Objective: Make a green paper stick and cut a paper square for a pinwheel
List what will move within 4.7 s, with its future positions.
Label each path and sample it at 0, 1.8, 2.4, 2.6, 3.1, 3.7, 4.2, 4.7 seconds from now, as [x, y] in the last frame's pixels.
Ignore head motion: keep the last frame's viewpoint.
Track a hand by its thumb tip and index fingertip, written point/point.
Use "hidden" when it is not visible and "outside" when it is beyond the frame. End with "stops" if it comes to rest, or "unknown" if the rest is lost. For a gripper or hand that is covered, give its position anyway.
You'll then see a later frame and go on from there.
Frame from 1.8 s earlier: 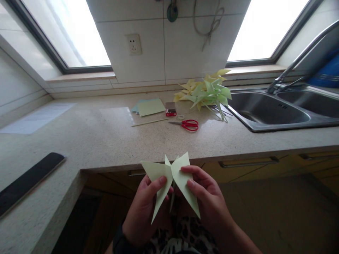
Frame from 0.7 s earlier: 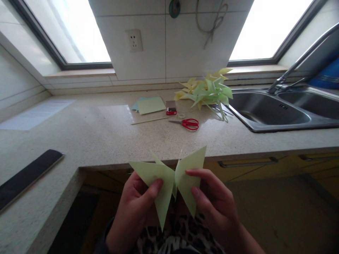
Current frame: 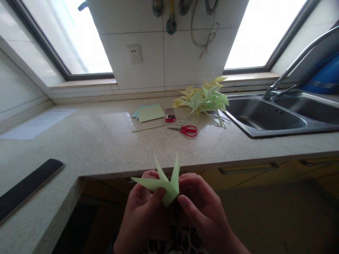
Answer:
light green paper square with diagonal creases: [167, 186] [158, 161] [158, 151] [157, 147] stops
red-handled scissors: [184, 130] [183, 129] [187, 136] [180, 147] [175, 153] stops
left hand: [165, 186]/[161, 178] [169, 154]/[168, 157] [168, 145]/[165, 148] [167, 142]/[164, 146] [165, 144]/[160, 149] stops
right hand: [180, 197]/[178, 186] [189, 131]/[188, 133] [181, 145]/[184, 145] [174, 160]/[182, 157] [170, 164]/[184, 162] stops

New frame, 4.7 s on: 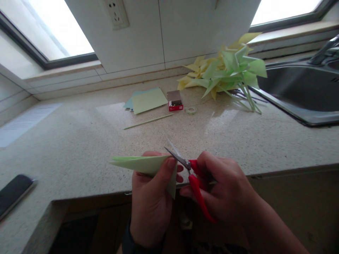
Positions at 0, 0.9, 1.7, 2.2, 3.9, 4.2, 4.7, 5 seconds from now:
light green paper square with diagonal creases: [153, 165] [157, 173] [150, 201] [166, 218] [170, 238] [159, 242] [159, 241] [174, 249]
red-handled scissors: [192, 173] [204, 133] stops
left hand: [174, 157]/[166, 162] [150, 158]/[160, 153] [141, 193]/[159, 173] [159, 216]/[168, 202] [160, 221]/[159, 202] [154, 228]/[154, 216] [154, 216]/[156, 206] [155, 215]/[158, 198]
right hand: [181, 184]/[204, 182] [206, 138]/[212, 137] [210, 139]/[208, 137] [180, 212]/[188, 200] unknown

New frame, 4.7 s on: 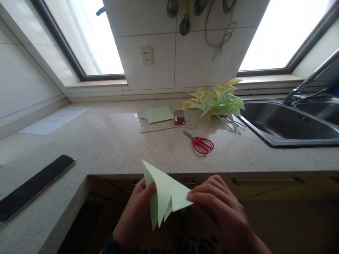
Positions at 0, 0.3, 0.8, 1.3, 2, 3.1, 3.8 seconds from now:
light green paper square with diagonal creases: [166, 195] [174, 199] [177, 193] [178, 193] [164, 161] [165, 154] [165, 152]
left hand: [165, 180]/[163, 180] [165, 179]/[165, 177] [164, 183]/[166, 175] [165, 185]/[167, 176] [160, 150]/[161, 142] [153, 168]/[157, 152] [155, 169]/[156, 149]
right hand: [193, 203]/[187, 201] [200, 189]/[199, 198] [202, 177]/[200, 183] [201, 179]/[201, 185] [185, 169]/[178, 161] [175, 163]/[175, 154] [176, 162]/[174, 147]

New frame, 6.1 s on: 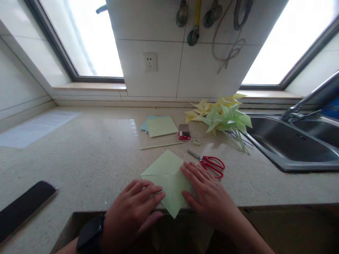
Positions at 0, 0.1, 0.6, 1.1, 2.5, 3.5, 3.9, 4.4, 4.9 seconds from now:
light green paper square with diagonal creases: [171, 178] [170, 178] [169, 183] [169, 184] [173, 188] [168, 185] [168, 185] [165, 185] [161, 178]
red-handled scissors: [206, 162] [206, 162] [206, 162] [206, 162] [196, 215] [192, 207] [194, 206] [189, 203] [176, 187]
left hand: [160, 211]/[166, 197] [160, 210]/[165, 201] [160, 210]/[161, 211] [157, 208]/[161, 207] [169, 217]/[164, 211] [170, 218]/[160, 211] [167, 214]/[166, 229] [171, 217]/[167, 227] [163, 203]/[162, 208]
right hand: [185, 192]/[181, 169] [184, 192]/[181, 169] [195, 186]/[189, 175] [208, 164]/[208, 162] [175, 232]/[179, 218] [170, 221]/[175, 214] [173, 218]/[178, 215] [168, 216]/[173, 213] [159, 207]/[167, 199]

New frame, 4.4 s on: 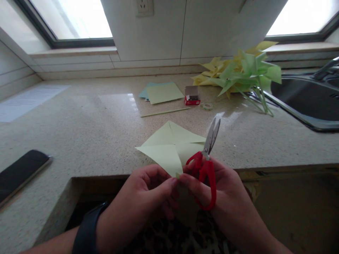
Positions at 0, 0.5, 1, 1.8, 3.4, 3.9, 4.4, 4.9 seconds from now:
light green paper square with diagonal creases: [173, 145] [168, 138] [167, 138] [165, 138] stops
red-handled scissors: [206, 161] [187, 145] [190, 147] [189, 144] [199, 183] [199, 186] [197, 185] [195, 185]
left hand: [183, 177]/[178, 188] [171, 163]/[171, 169] [172, 162]/[169, 170] [173, 161]/[169, 173] [164, 155]/[160, 169] stops
right hand: [179, 175]/[185, 173] [167, 167]/[176, 158] [171, 165]/[177, 161] [171, 161]/[179, 159] [196, 199]/[198, 199] [194, 201]/[201, 206] unknown

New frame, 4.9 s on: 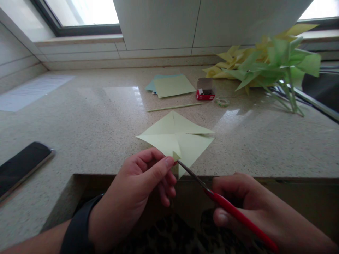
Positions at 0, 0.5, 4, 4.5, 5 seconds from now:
right hand: [208, 216]/[214, 220] [207, 217]/[216, 220] [205, 227]/[215, 224] [204, 222]/[216, 223] [206, 224]/[212, 222]

